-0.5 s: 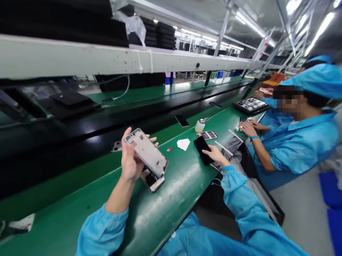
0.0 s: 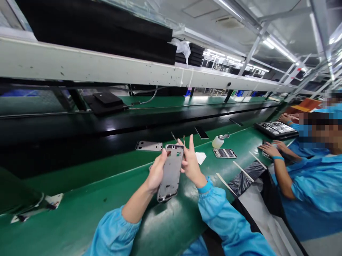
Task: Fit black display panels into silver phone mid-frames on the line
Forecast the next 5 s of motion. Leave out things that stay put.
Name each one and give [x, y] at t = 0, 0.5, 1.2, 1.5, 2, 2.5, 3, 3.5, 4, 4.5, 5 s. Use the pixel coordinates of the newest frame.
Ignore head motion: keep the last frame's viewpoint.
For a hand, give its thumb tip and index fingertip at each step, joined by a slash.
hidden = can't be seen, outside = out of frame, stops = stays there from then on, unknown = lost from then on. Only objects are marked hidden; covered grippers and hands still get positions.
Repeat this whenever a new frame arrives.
silver phone mid-frame: [171, 173] [162, 166] [166, 152] [170, 154] [161, 149] [162, 150] [158, 148] [141, 155] [142, 163] [138, 160] [125, 154]
black display panel: [178, 142] [162, 137] [166, 135] [171, 135] [160, 129] [158, 131] [154, 129] [153, 131] [179, 132] [184, 130] [166, 143]
left hand: [164, 147]/[179, 149] [149, 142]/[168, 145] [164, 159]/[167, 138] [171, 167]/[170, 139] [165, 160]/[160, 133] [167, 162]/[160, 131] [160, 159]/[156, 130] [126, 139]/[151, 129] [109, 143]/[156, 132] [108, 139]/[144, 128] [89, 141]/[105, 126]
right hand: [179, 153]/[177, 140] [168, 160]/[170, 136] [175, 130]/[171, 129] [175, 131]/[172, 134] [183, 146]/[188, 150] [184, 158]/[190, 161] [187, 158]/[189, 161] [158, 136]/[156, 149] [191, 130]/[165, 138] [191, 137]/[174, 136] [171, 171]/[163, 145]

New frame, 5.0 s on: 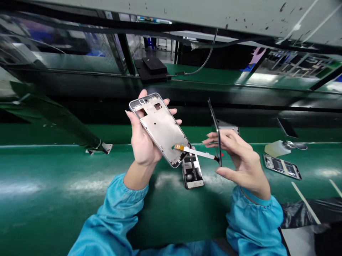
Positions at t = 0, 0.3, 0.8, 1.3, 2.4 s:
silver phone mid-frame: [160, 129] [159, 127] [154, 124] [182, 135] [193, 158]
black display panel: [216, 133] [207, 134] [199, 138] [191, 120] [193, 158]
left hand: [126, 105]/[144, 89] [122, 102]/[143, 87] [115, 99]/[137, 84] [175, 135]/[175, 107] [180, 121]/[200, 128]
right hand: [212, 172]/[210, 134] [205, 170]/[206, 131] [201, 169]/[199, 134] [189, 160]/[194, 121] [217, 136]/[189, 127]

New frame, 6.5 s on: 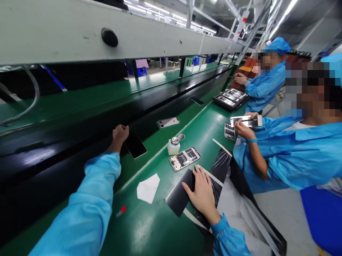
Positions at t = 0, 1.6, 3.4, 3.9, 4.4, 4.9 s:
silver phone mid-frame: [168, 122] outside outside outside outside outside
black display panel: [181, 192] [186, 198] hidden hidden hidden hidden
left hand: [130, 124]/[125, 124] outside outside unknown

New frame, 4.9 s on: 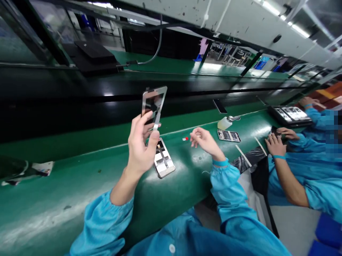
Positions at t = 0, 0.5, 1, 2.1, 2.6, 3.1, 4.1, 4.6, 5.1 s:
silver phone mid-frame: [152, 132] [154, 126] [153, 127] [133, 167] [117, 143] [92, 143] [81, 141] [117, 139] [125, 140]
black display panel: [153, 109] [154, 110] [153, 109] [201, 107] [196, 105] [167, 127] [152, 140] [139, 119] [138, 118]
left hand: [157, 134]/[154, 114] [155, 133]/[154, 114] [154, 132]/[154, 114] [82, 129]/[157, 116] [58, 124]/[102, 107] [4, 134]/[53, 102] outside/[40, 96] [55, 132]/[84, 107] [80, 138]/[97, 108]
right hand: [186, 132]/[192, 137] [182, 137]/[188, 140] [183, 139]/[187, 140] [207, 119]/[177, 123] [205, 131]/[171, 125] [163, 172]/[156, 132] [163, 169]/[150, 133] [157, 163]/[144, 126] [154, 165]/[144, 124]

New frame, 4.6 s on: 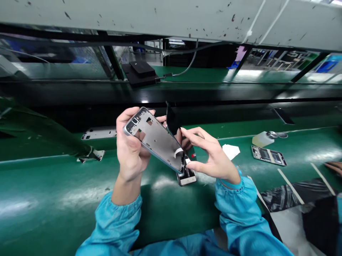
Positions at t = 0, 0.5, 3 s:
silver phone mid-frame: [156, 140] [162, 142] [186, 161]
black display panel: [173, 124] [172, 123] [186, 160]
left hand: [121, 130]/[137, 112] [134, 136]/[145, 113] [172, 135]/[196, 132]
right hand: [184, 168]/[177, 131] [181, 169]/[177, 129] [185, 124]/[181, 141]

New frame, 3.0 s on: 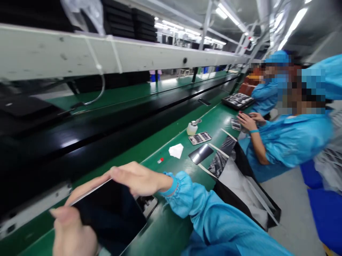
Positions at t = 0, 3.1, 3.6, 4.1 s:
silver phone mid-frame: [110, 219] [50, 219] [68, 212] [97, 214]
black display panel: [110, 218] [50, 219] [68, 212] [97, 212]
right hand: [86, 178]/[105, 192] [70, 217]/[99, 219] [83, 205]/[71, 194] [90, 179]/[98, 187]

